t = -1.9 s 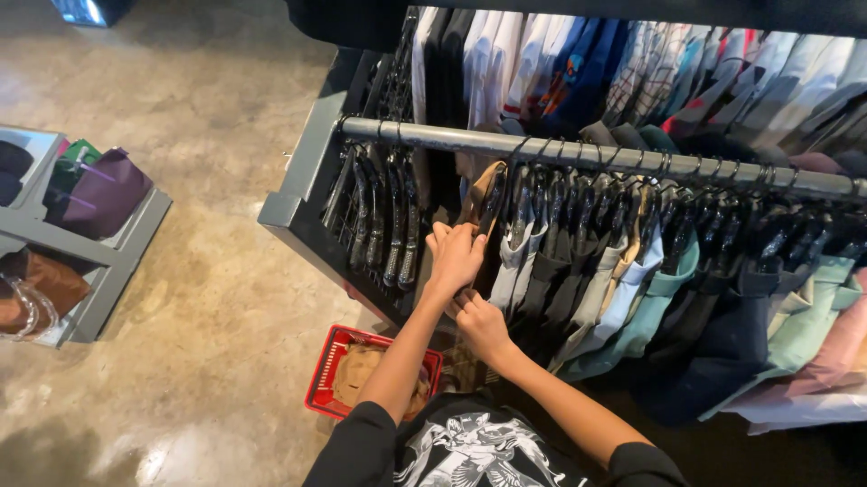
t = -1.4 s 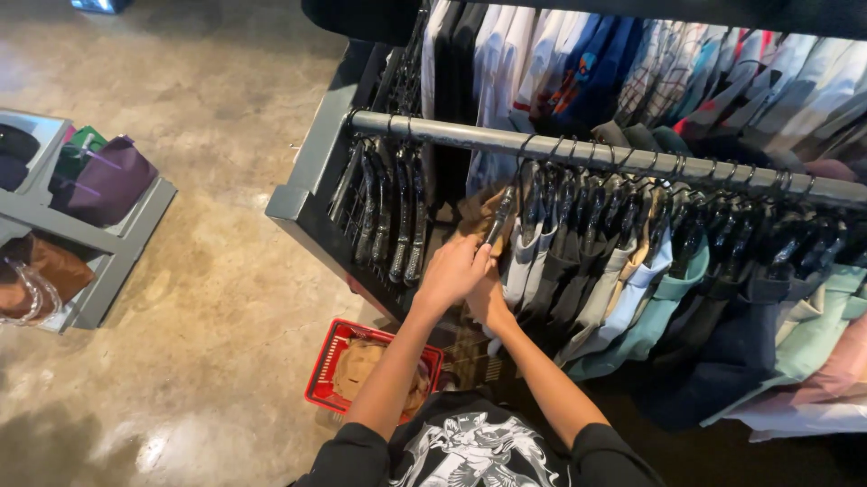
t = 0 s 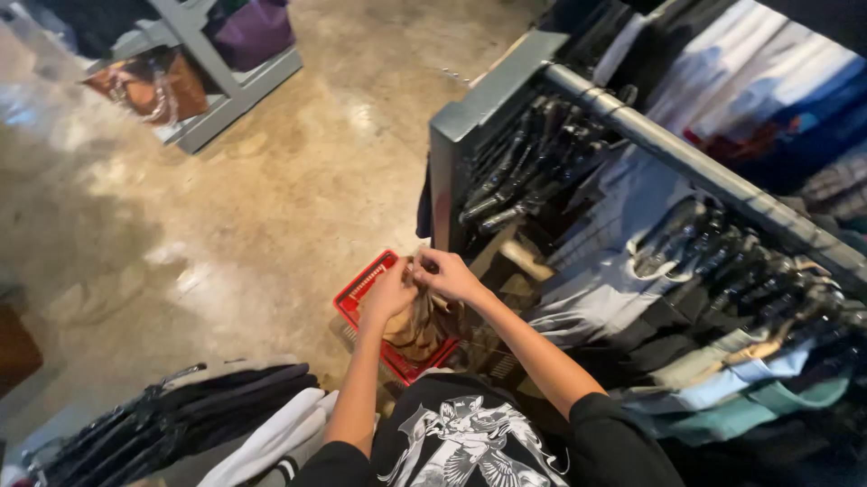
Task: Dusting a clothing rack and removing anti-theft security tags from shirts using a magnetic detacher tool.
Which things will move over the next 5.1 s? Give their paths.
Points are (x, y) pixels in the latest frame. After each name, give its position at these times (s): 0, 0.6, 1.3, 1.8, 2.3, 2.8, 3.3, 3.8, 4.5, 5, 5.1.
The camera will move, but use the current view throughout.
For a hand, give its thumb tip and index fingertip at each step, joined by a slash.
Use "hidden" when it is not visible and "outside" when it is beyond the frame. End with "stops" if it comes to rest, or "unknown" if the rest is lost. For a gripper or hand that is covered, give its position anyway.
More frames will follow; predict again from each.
tan shirt: (420, 311) (410, 308) (403, 300) stops
light grey shirt: (596, 277) (596, 277) (570, 300) (583, 295) (588, 291) (593, 287) (585, 286) (586, 293) (595, 275) (558, 283) (550, 283)
black plastic hanger: (667, 233) (667, 233) (667, 233) (667, 233) (667, 233) (667, 233) (667, 233) (667, 233) (650, 240) (639, 232) (631, 224)
left hand: (413, 288)/(409, 261) (416, 303)/(414, 285) (590, 274)/(596, 271) (614, 248)/(623, 241) (616, 248)/(612, 244) (629, 248)/(622, 243) (624, 243)/(617, 250) (621, 238)/(629, 241) (648, 276)/(635, 272) (638, 257)/(626, 240) (628, 248)/(615, 233)
right hand: (416, 273)/(420, 269) (441, 297)/(440, 289) (618, 249)/(618, 248) (639, 267)/(641, 251) (650, 263)/(638, 247) (633, 244)/(629, 244) (638, 245)/(650, 237) (656, 250)/(667, 247) (570, 350)/(572, 337) (546, 271)/(547, 266) (546, 268)/(546, 259)

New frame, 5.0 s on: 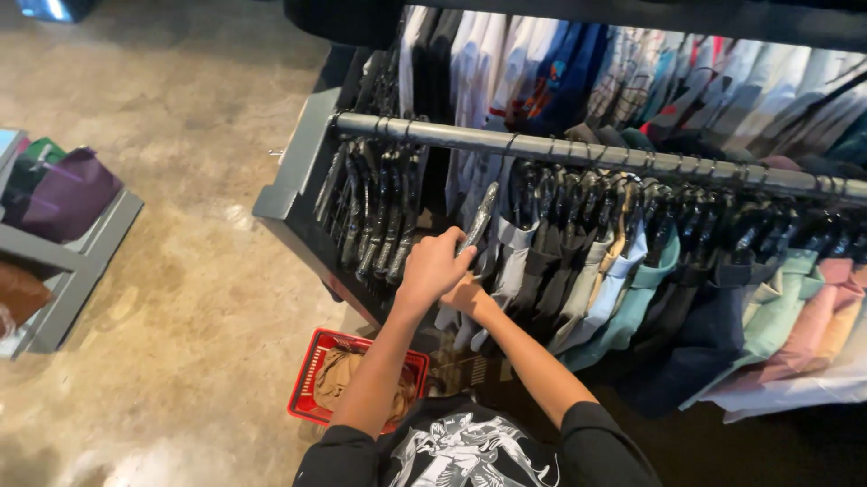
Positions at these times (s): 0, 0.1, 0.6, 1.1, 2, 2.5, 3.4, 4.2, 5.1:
light grey shirt: (467, 291) (461, 294) (429, 361) (383, 378) (346, 383) stops
light grey shirt: (511, 268) (511, 268) (511, 268) (511, 268) (511, 268) (490, 304) (522, 293) (516, 296) (524, 285)
black plastic hanger: (478, 226) (469, 223) (410, 210) (419, 237) stops
left hand: (474, 250)/(461, 240) (465, 247)/(452, 239) (395, 247)/(387, 237) (333, 374)/(323, 360) (372, 360)/(374, 361) (471, 283)/(470, 283) (481, 245)/(480, 243) (474, 245)/(461, 242) (482, 250)/(477, 251)
right hand: (438, 291)/(436, 286) (435, 289)/(431, 282) (412, 320)/(409, 315) (327, 349)/(328, 348) (378, 356)/(379, 350) (484, 259)/(490, 235) (492, 243)/(495, 244) (483, 243)/(485, 237) (480, 286)/(484, 282)

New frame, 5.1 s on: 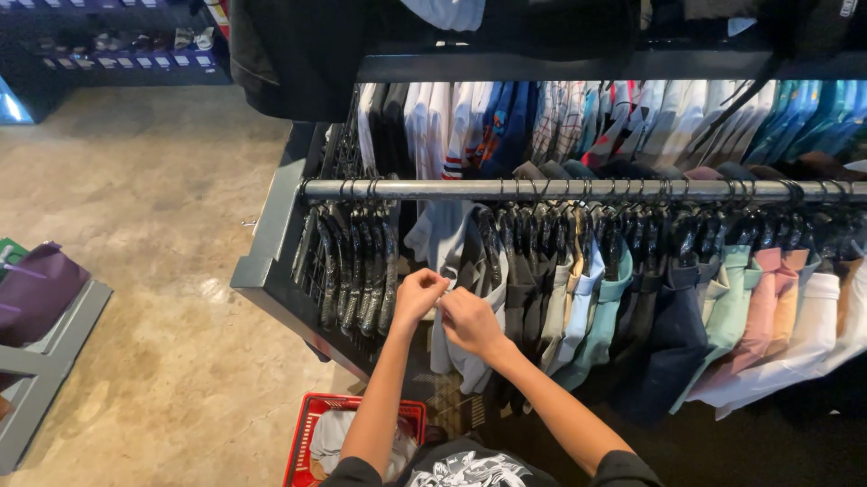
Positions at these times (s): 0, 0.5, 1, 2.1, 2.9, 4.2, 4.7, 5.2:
light grey shirt: (463, 304) (475, 302) (477, 306) (448, 313) (423, 308) (333, 433) (340, 422) (340, 422)
black shirt: (519, 295) (519, 295) (519, 295) (519, 295) (519, 295) (519, 295) (519, 295) (481, 334)
black plastic hanger: (485, 246) (486, 251) (489, 259) (452, 266) (399, 263) (390, 263) stops
left hand: (446, 280)/(442, 281) (489, 292)/(489, 286) (500, 296)/(497, 282) (455, 291)/(445, 283) (394, 283)/(391, 271) (299, 438)/(293, 421) (310, 417)/(316, 412) (422, 309)/(431, 311)
right hand: (445, 314)/(447, 310) (448, 348)/(446, 335) (469, 338)/(461, 327) (441, 317)/(442, 311) (442, 304)/(439, 302) (285, 412)/(282, 404) (368, 387)/(370, 385) (461, 280)/(462, 261)

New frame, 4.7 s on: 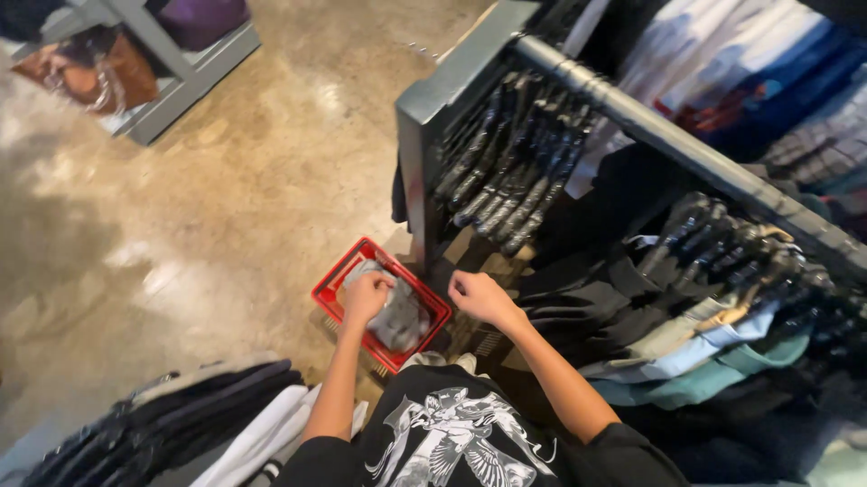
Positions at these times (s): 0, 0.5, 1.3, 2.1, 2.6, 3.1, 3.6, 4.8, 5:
black shirt: (589, 291) (572, 307) (584, 299) (591, 295) (594, 304) (591, 299) (603, 292) (601, 300) (596, 292)
black plastic hanger: (673, 237) (673, 237) (673, 237) (673, 237) (673, 237) (673, 237) (673, 237) (665, 244) (646, 248)
left hand: (386, 280)/(392, 279) (557, 261)/(564, 267) (608, 249)/(608, 252) (603, 245)/(606, 237) (612, 246)/(619, 234) (592, 248)/(600, 224) (583, 242)/(596, 223) (661, 258)/(648, 261) (645, 248)/(631, 251)
right hand: (455, 293)/(456, 292) (606, 253)/(623, 235) (631, 247)/(643, 238) (629, 249)/(634, 249) (619, 250)/(631, 248) (615, 254)/(624, 252) (598, 259)/(604, 250) (605, 321)/(614, 316) (586, 333)/(594, 329)

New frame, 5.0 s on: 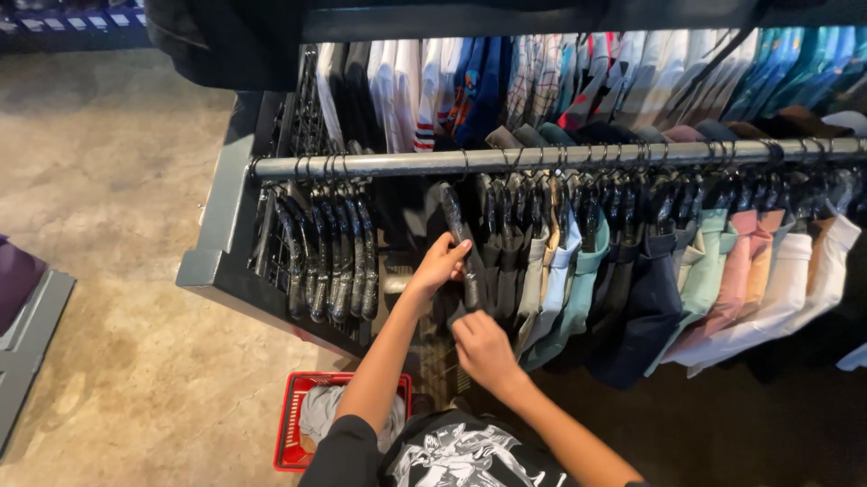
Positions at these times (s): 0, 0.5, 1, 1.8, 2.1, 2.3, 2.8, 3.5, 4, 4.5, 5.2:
black shirt: (458, 298) (420, 301) (444, 312) (376, 411) (305, 437) (289, 434) (311, 435) stops
black shirt: (496, 277) (496, 277) (496, 277) (496, 277) (496, 277) (496, 277) (496, 277) (473, 303) (462, 297) (461, 300) (468, 303)
black plastic hanger: (462, 243) (420, 240) (412, 255) (381, 253) stops
left hand: (470, 241)/(465, 248) (428, 234)/(422, 247) (418, 243)/(417, 252) (363, 402)/(354, 376) (286, 439)/(280, 419) (277, 442)/(266, 425) (348, 389)/(351, 382) (436, 291)/(442, 283) (438, 252)/(439, 250) (429, 245)/(429, 244) (440, 252)/(425, 253)
right hand: (461, 339)/(462, 332) (430, 328)/(428, 326) (444, 271)/(443, 269) (346, 379)/(346, 377) (369, 370)/(365, 367) (408, 332)/(413, 331) (442, 302)/(443, 297) (445, 243)/(445, 238) (452, 237)/(447, 237) (447, 245)/(434, 238) (445, 252)/(445, 246)

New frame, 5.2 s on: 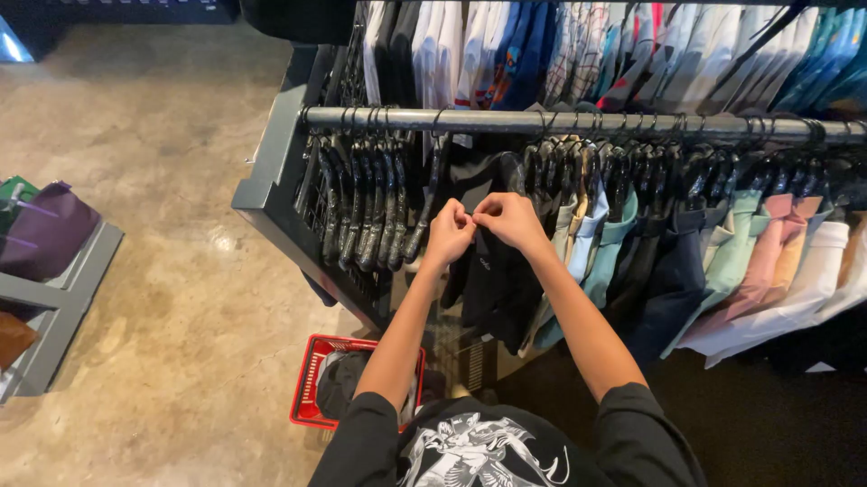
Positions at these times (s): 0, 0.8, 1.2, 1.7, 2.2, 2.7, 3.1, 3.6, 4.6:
black shirt: (494, 277) (482, 280) (488, 284) (496, 312) (443, 361) (397, 372) (343, 381) (337, 388) (337, 388)
black plastic hanger: (512, 176) (512, 176) (510, 210) (507, 223) (510, 210) (510, 210) (510, 210) (476, 208) (409, 200)
left hand: (473, 221)/(459, 221) (465, 226)/(461, 228) (519, 237)/(509, 234) (488, 228)/(499, 244) (427, 348)/(418, 320) (402, 359)/(393, 345) (301, 375)/(291, 371) (365, 392)/(360, 384) (492, 240)/(491, 219)
right hand: (479, 219)/(479, 214) (476, 255)/(483, 252) (477, 305)/(485, 303) (472, 286)/(481, 286) (421, 327)/(426, 328) (406, 334)/(419, 333) (535, 219)/(542, 223) (472, 198)/(488, 180) (514, 224)/(518, 211)

